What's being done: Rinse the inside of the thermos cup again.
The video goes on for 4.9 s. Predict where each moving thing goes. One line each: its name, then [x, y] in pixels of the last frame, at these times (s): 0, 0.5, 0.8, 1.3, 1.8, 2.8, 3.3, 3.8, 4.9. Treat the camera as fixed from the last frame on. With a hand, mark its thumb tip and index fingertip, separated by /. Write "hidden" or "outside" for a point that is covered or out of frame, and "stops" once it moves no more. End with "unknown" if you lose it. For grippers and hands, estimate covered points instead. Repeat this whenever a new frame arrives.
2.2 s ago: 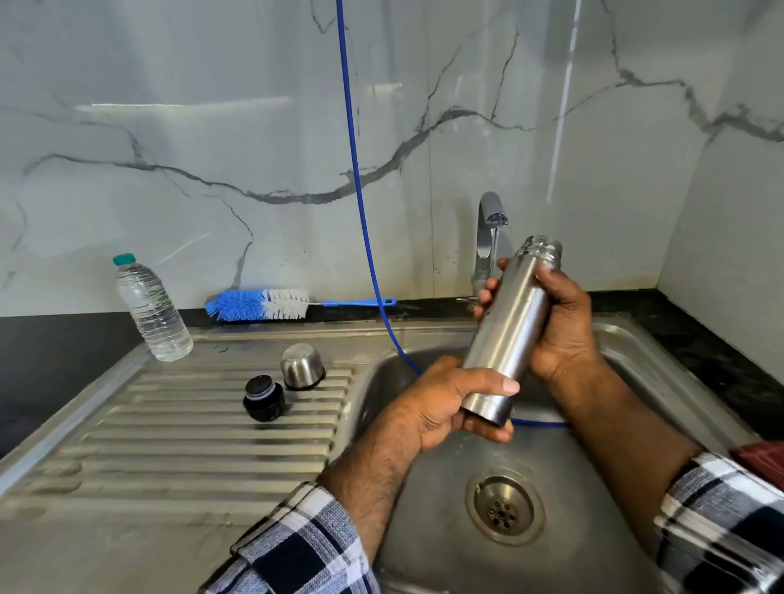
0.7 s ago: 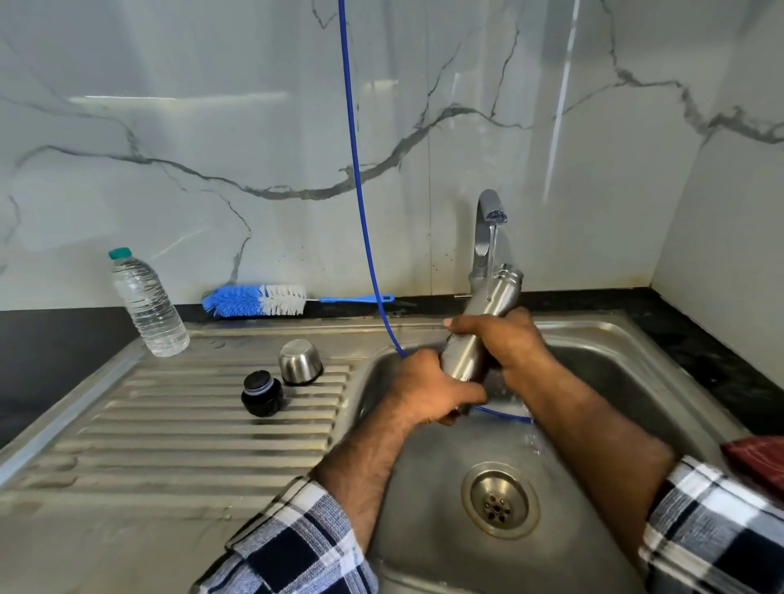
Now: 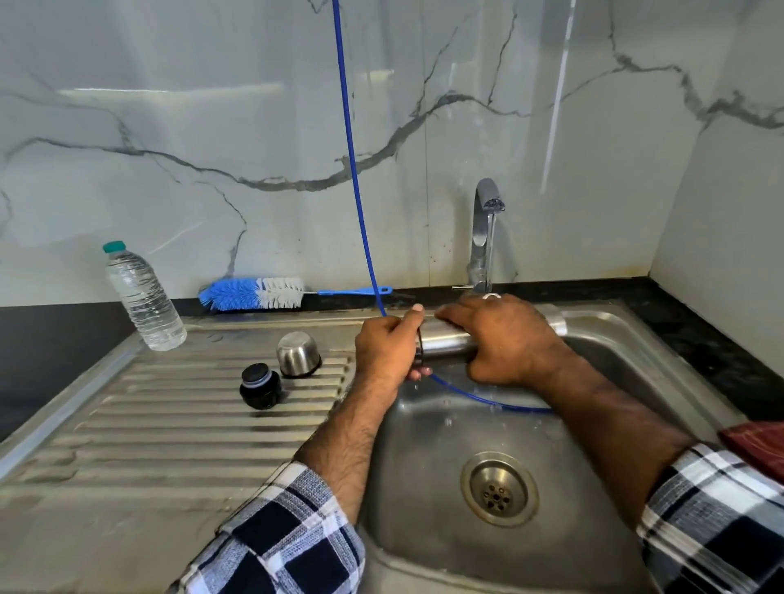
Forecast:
stainless steel thermos body: [466, 333] [451, 315] [464, 325] [478, 318] [469, 335] [479, 316] [464, 309] [494, 309] [472, 320]
left hand: [418, 306]/[420, 332] [383, 318]/[391, 324] [388, 301]/[393, 319] [390, 312]/[406, 325] [399, 312]/[412, 333] [390, 305]/[407, 332] [389, 318]/[407, 332] [406, 299]/[417, 328] [380, 310]/[395, 325]
right hand: [464, 362]/[433, 311] [478, 274]/[496, 275] [500, 295]/[502, 315] [445, 306]/[450, 309] [458, 296]/[479, 330] [552, 266]/[545, 307] [519, 266]/[517, 273] [458, 292]/[475, 308] [444, 310]/[448, 314]

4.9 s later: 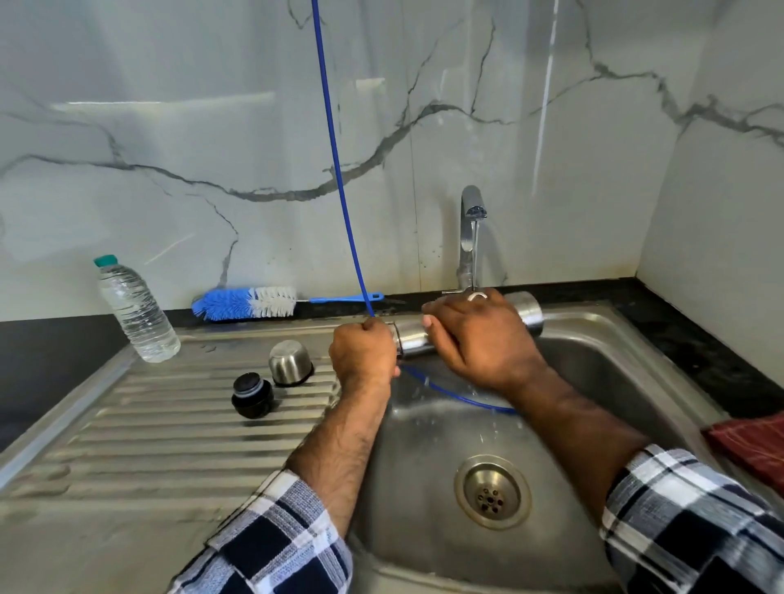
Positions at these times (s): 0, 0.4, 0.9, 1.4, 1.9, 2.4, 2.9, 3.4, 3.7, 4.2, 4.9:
stainless steel thermos body: [459, 325] [451, 321] [440, 301] [486, 306] [464, 345] [473, 338] [472, 332] [473, 341] [469, 341] [473, 350] [455, 335]
left hand: [369, 317]/[385, 332] [361, 307]/[380, 334] [351, 311]/[376, 330] [462, 320]/[447, 339] [501, 398]/[463, 356] [482, 387]/[454, 348] [479, 380]/[455, 342] [483, 384]/[456, 346] [480, 382]/[455, 345] [473, 391]/[456, 344] [458, 378]/[439, 322]
right hand: [430, 316]/[436, 319] [500, 285]/[487, 287] [497, 262]/[505, 255] [501, 262]/[518, 264] [464, 289]/[465, 285] [492, 287]/[481, 282] [493, 290]/[482, 280] [490, 287]/[480, 288] [488, 287]/[479, 289] [461, 310]/[477, 289] [436, 295]/[467, 245]

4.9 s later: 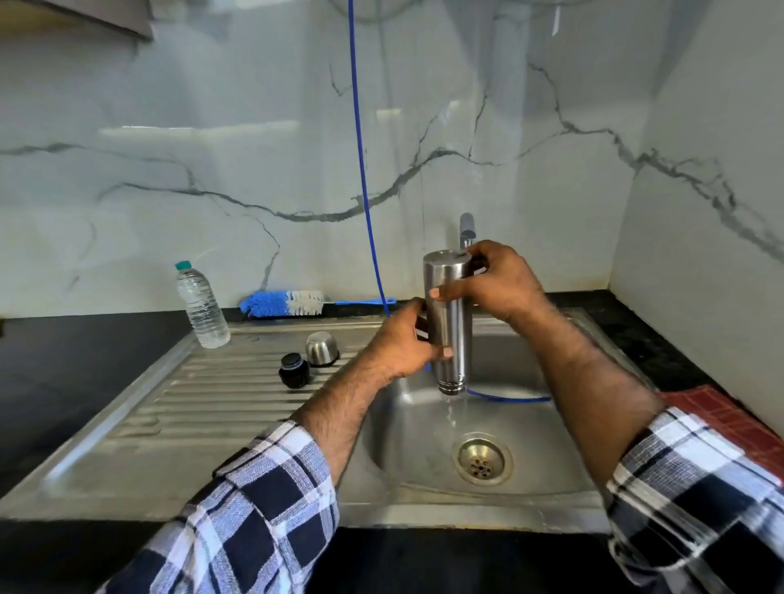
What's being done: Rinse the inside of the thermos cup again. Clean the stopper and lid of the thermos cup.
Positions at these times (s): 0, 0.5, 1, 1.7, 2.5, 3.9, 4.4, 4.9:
stainless steel thermos body: [448, 321] [427, 322] [379, 317] [86, 374] [119, 356] [151, 375] stops
black thermos stopper: [294, 370] [294, 370] [294, 370] [294, 370] [294, 370] [294, 370] [289, 368] [452, 324]
left hand: [451, 354]/[438, 314] [429, 357]/[415, 316] [382, 345]/[361, 305] [96, 410]/[63, 371] [121, 386]/[94, 351] [206, 401]/[177, 389] [260, 385]/[244, 378] [443, 359]/[423, 330]
right hand: [435, 291]/[458, 258] [411, 294]/[438, 258] [356, 293]/[373, 221] [17, 349]/[64, 297] [66, 330]/[93, 284] [212, 334]/[231, 313] [291, 374]/[277, 359] [458, 316]/[457, 314]

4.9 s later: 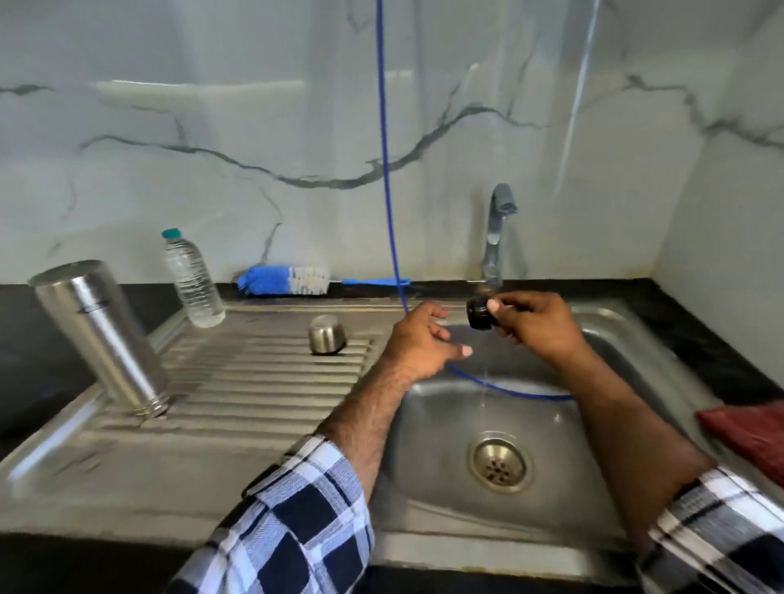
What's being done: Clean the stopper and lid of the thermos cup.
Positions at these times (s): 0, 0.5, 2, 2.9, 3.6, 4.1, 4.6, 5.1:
left hand: [471, 353]/[449, 318] [485, 329]/[478, 304] [478, 311]/[485, 324] [476, 308]/[482, 315] [495, 320]/[486, 301] [485, 315]/[476, 303] [479, 318]/[480, 311] [467, 306]/[473, 316]
right hand: [491, 304]/[490, 302] [493, 304]/[490, 298] [493, 294]/[491, 318] [492, 294]/[487, 309] [502, 286]/[498, 309] [496, 293]/[490, 305] [500, 305]/[499, 308] [496, 310]/[490, 304]

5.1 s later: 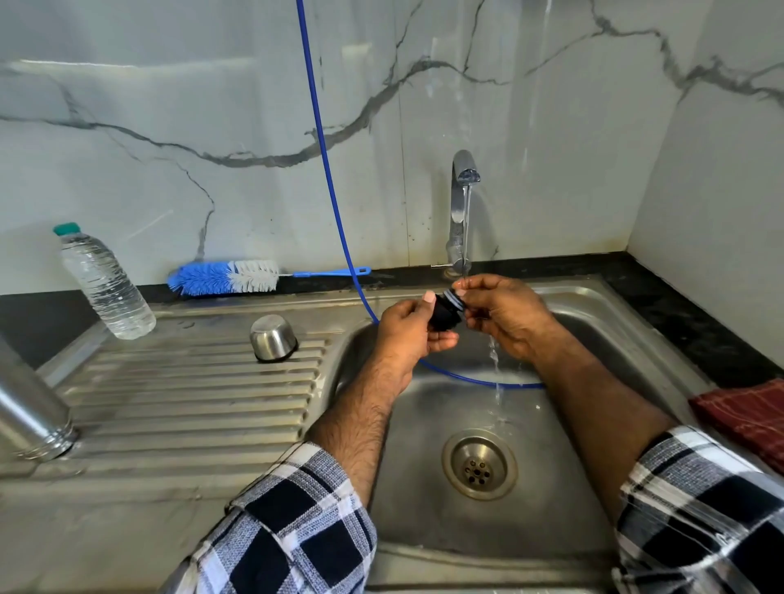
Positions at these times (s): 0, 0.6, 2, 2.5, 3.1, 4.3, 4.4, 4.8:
black thermos stopper: [445, 310] [460, 301] [444, 299] [443, 304] [456, 304] [459, 305] [456, 306] [454, 301]
left hand: [428, 295]/[436, 306] [450, 305]/[446, 287] [443, 302]/[431, 284] [424, 293]/[424, 298] [442, 306]/[443, 320] [441, 302]/[443, 304] [439, 304]/[441, 309] [437, 294]/[443, 305]
right hand: [461, 298]/[454, 291] [466, 282]/[462, 294] [451, 298]/[439, 296] [457, 296]/[468, 286] [471, 294]/[465, 300] [455, 271]/[451, 304] [449, 275]/[448, 299] [452, 268]/[450, 296]

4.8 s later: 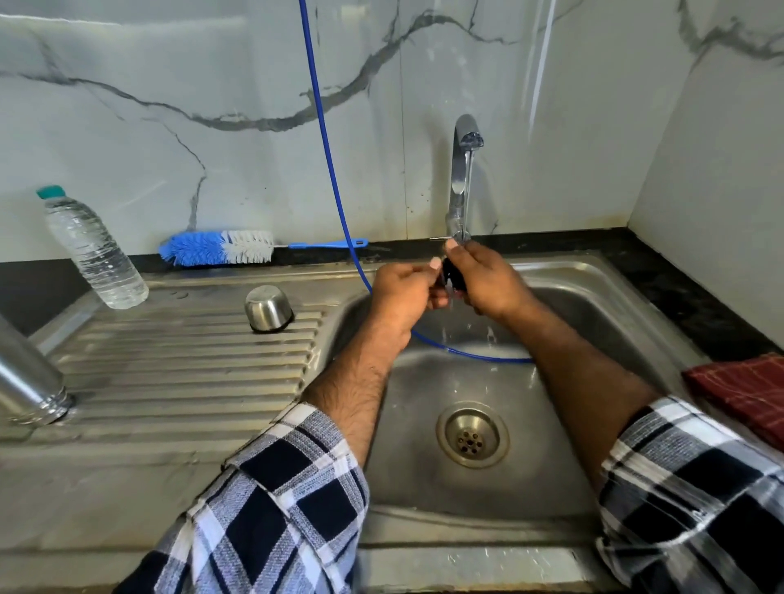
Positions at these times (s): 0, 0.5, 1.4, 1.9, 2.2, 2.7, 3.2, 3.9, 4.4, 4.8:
black thermos stopper: [452, 273] [456, 268] [463, 268] [458, 273] [459, 269] [437, 265] [436, 273] [438, 278] [437, 273] [439, 279]
left hand: [435, 266]/[441, 277] [435, 262]/[442, 274] [445, 258]/[445, 267] [443, 266]/[443, 271] [447, 271]/[443, 261] [440, 282]/[436, 259] [455, 295]/[438, 257] [451, 300]/[440, 253] [454, 293]/[426, 262] [449, 295]/[433, 266]
right hand: [451, 239]/[448, 268] [455, 236]/[452, 263] [459, 236]/[454, 274] [456, 234]/[452, 274] [470, 247]/[458, 270] [451, 264]/[455, 259] [455, 260]/[457, 264] [462, 278]/[460, 262] [460, 268]/[460, 255] [446, 260]/[451, 279]

